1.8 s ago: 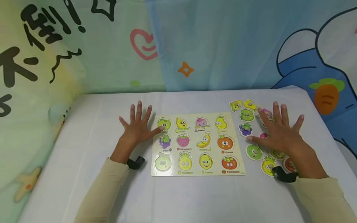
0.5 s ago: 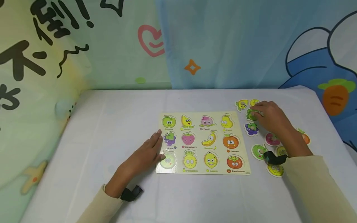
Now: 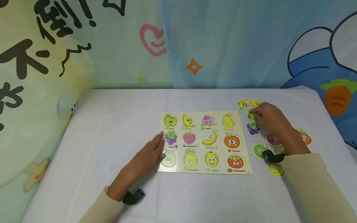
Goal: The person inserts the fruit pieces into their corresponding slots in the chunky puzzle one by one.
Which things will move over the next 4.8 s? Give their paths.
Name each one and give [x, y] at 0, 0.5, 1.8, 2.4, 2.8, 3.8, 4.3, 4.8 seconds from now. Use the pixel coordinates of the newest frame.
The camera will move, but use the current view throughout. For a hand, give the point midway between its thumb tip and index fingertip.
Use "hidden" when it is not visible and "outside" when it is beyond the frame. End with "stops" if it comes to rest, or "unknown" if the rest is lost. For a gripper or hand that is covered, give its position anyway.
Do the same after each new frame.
green apple puzzle piece: [253, 115] [254, 115] [210, 111] [192, 113] [181, 114] [173, 120] stops
right hand: [256, 113] [260, 112] [216, 111] [200, 113] [189, 114] [181, 120] stops

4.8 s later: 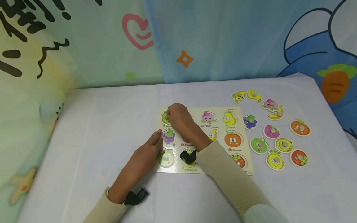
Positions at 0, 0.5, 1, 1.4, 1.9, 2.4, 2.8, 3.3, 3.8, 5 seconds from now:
yellow mango puzzle piece: [239, 97] [239, 97] [239, 97] [238, 97] [238, 97] [237, 97] [236, 98] [234, 97] [223, 97] [187, 117]
right hand: [174, 117] [181, 110] [198, 107] [226, 97] [245, 94] [244, 94] [242, 96] [240, 95] [229, 95] [195, 114]

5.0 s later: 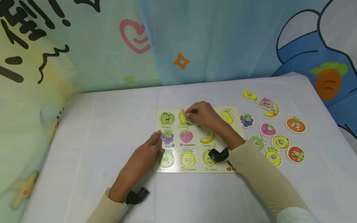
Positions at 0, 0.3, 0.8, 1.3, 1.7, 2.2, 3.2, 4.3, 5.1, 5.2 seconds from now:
right hand: [193, 114] [193, 115] [190, 117] [190, 117] [190, 118] [190, 118] [189, 118] [192, 115] [214, 114] [218, 113]

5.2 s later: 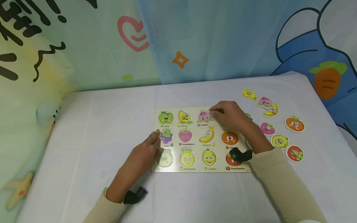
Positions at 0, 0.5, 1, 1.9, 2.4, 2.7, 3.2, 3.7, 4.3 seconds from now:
pink peach puzzle piece: [265, 102] [265, 102] [264, 102] [264, 102] [262, 102] [259, 102] [250, 102] [239, 102] [218, 107]
right hand: [217, 112] [230, 111] [246, 105] [270, 101] [269, 103] [264, 104] [256, 103] [245, 102] [224, 107]

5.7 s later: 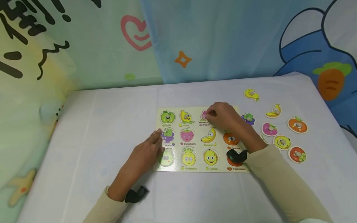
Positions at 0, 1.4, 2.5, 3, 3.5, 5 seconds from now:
right hand: [212, 115] [212, 115] [242, 102] [262, 92] [261, 91] [256, 94]

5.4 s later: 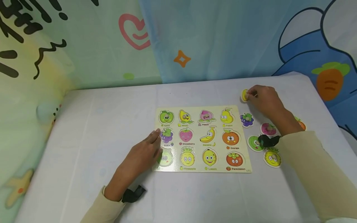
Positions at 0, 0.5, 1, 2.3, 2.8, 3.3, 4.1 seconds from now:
yellow pear puzzle piece: [245, 95] [240, 98] [234, 109] [225, 115] stops
right hand: [252, 96] [245, 99] [240, 110] [231, 117] [231, 115] [233, 112] [250, 115]

